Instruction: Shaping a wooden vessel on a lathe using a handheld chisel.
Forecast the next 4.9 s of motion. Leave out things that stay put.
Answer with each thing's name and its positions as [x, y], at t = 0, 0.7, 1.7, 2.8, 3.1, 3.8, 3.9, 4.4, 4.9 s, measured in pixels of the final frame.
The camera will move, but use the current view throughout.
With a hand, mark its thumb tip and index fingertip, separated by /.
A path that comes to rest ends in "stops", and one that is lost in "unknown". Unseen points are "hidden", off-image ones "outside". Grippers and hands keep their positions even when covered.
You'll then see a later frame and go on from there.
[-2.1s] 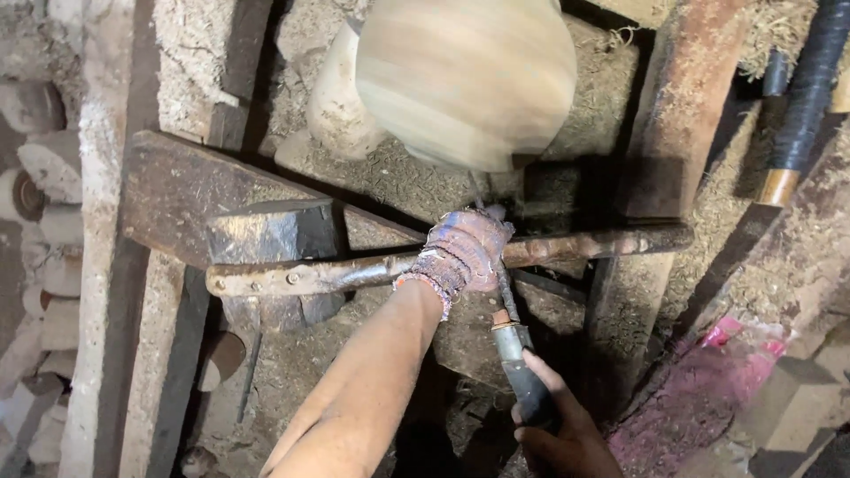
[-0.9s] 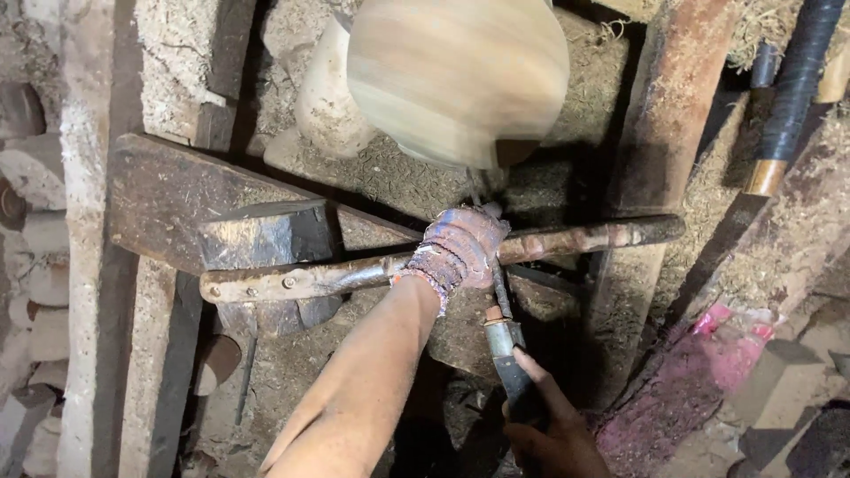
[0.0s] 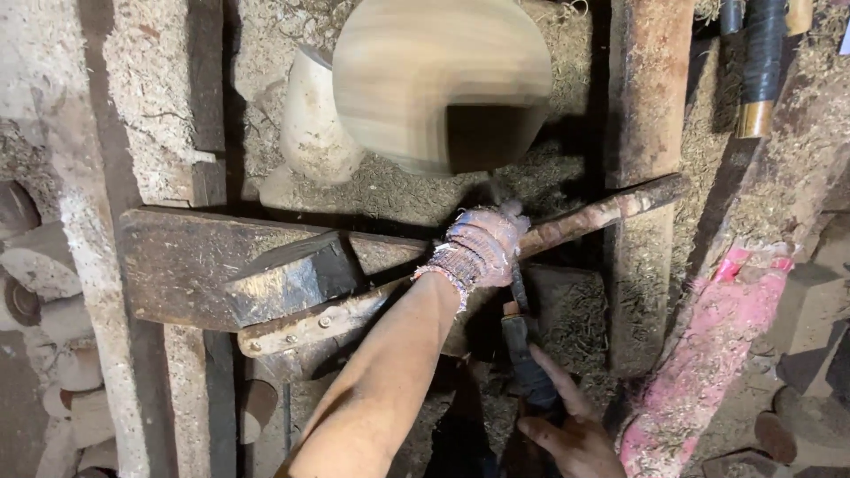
long turning chisel with dark wrapped handle: [515, 323] [501, 321] [532, 328] [553, 314] [551, 316] [528, 315] [523, 315] [505, 317] [499, 318]
left hand: [496, 258]/[505, 245] [500, 269]/[530, 220] [509, 266]/[514, 247] [511, 234]/[502, 239] [521, 247]/[517, 234] [513, 244]/[518, 234] [510, 245]/[516, 234] [499, 258]/[514, 230] [504, 253]/[515, 226]
right hand: [522, 412]/[531, 347] [494, 412]/[519, 348] [556, 420]/[555, 348] [598, 401]/[584, 334] [591, 406]/[579, 336] [548, 406]/[553, 338] [539, 405]/[548, 339] [509, 409]/[525, 346] [487, 410]/[515, 345]

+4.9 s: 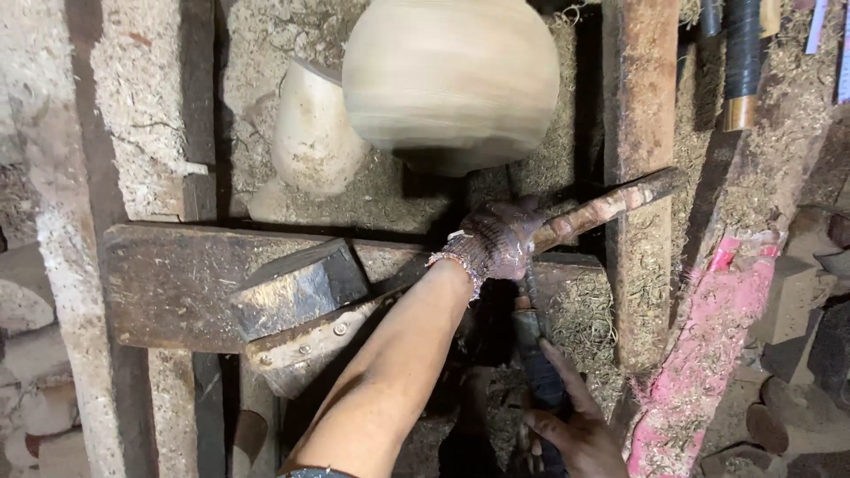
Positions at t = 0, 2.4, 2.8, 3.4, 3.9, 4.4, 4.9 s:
long turning chisel with dark wrapped handle: [526, 317] hidden [561, 379] [573, 321] [572, 321] [569, 319] [554, 324]
left hand: [523, 253]/[531, 225] [460, 179]/[417, 170] [488, 257]/[450, 263] [523, 199]/[504, 231] [525, 198]/[540, 206] [520, 203]/[508, 213] [522, 204]/[503, 211]

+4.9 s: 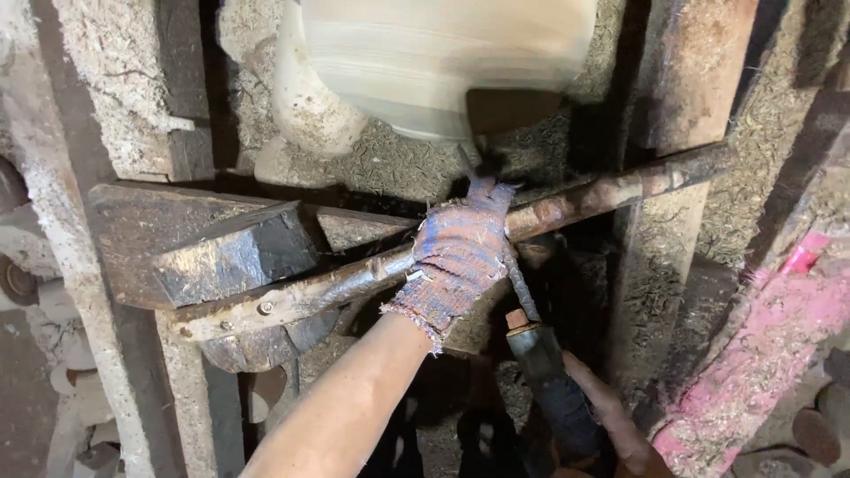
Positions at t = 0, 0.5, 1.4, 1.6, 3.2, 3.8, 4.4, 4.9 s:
long turning chisel with dark wrapped handle: [530, 339] [578, 335] [577, 321] [574, 321] [563, 317] [581, 310] stops
left hand: [488, 187]/[462, 194] [513, 202]/[511, 196] [511, 204]/[473, 210] [497, 206]/[464, 214] [480, 202]/[464, 213] [495, 202]/[448, 215] [496, 212]/[457, 217] [495, 209]/[456, 216]
right hand: [567, 386]/[550, 359] [614, 443]/[599, 348] [626, 438]/[614, 338] [624, 440]/[608, 346] [610, 435]/[598, 332] [640, 426]/[616, 329] [644, 425]/[614, 328] [636, 432]/[615, 328]

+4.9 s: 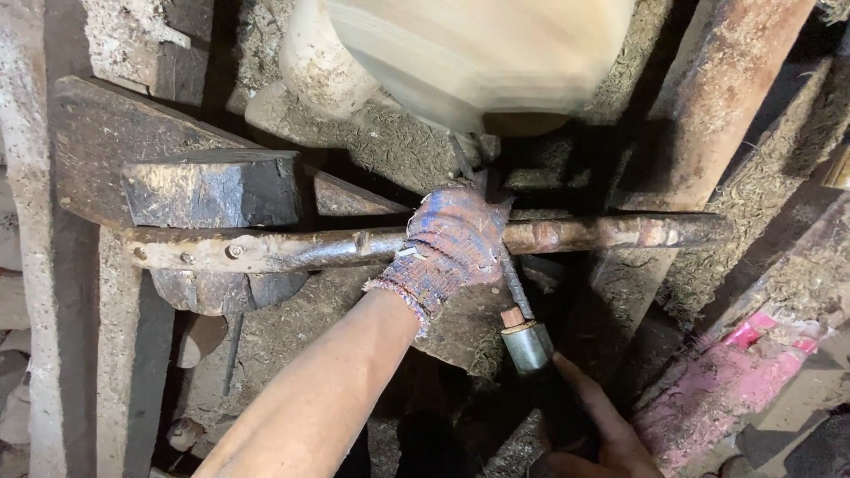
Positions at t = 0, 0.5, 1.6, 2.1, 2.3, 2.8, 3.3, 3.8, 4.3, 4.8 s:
long turning chisel with dark wrapped handle: [523, 336] [508, 332] [510, 328] [517, 326] [517, 325] [513, 326] [505, 331] [488, 319] [473, 310] [485, 317]
left hand: [463, 206]/[425, 204] [467, 200]/[447, 206] [474, 235]/[480, 227] [461, 193]/[411, 198] [461, 200]/[431, 208] [446, 192]/[417, 183] [459, 184]/[423, 179] [478, 174]/[456, 174] [511, 146]/[466, 146] [484, 189]/[470, 183]
right hand: [544, 462]/[553, 356] [517, 468]/[535, 359] [521, 453]/[539, 353] [540, 446]/[551, 346] unknown

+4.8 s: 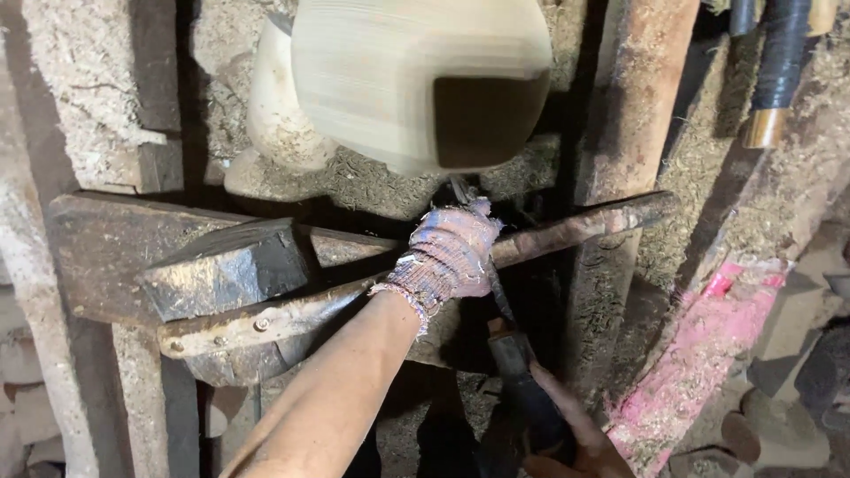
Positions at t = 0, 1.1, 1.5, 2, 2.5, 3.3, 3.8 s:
long turning chisel with dark wrapped handle: [506, 341] [533, 334] [534, 334] [528, 334] [516, 334] [495, 337] [496, 334]
left hand: [479, 235]/[466, 230] [472, 256]/[460, 257] [473, 255]/[463, 254] [471, 265]/[466, 259] [471, 265]/[471, 255] [476, 256]/[483, 246] [472, 242]/[470, 242]
right hand: [525, 454]/[532, 370] [578, 437]/[566, 349] [581, 437]/[569, 347] [570, 444]/[561, 352] [541, 447]/[539, 353] [496, 454]/[522, 366] [499, 453]/[525, 365]

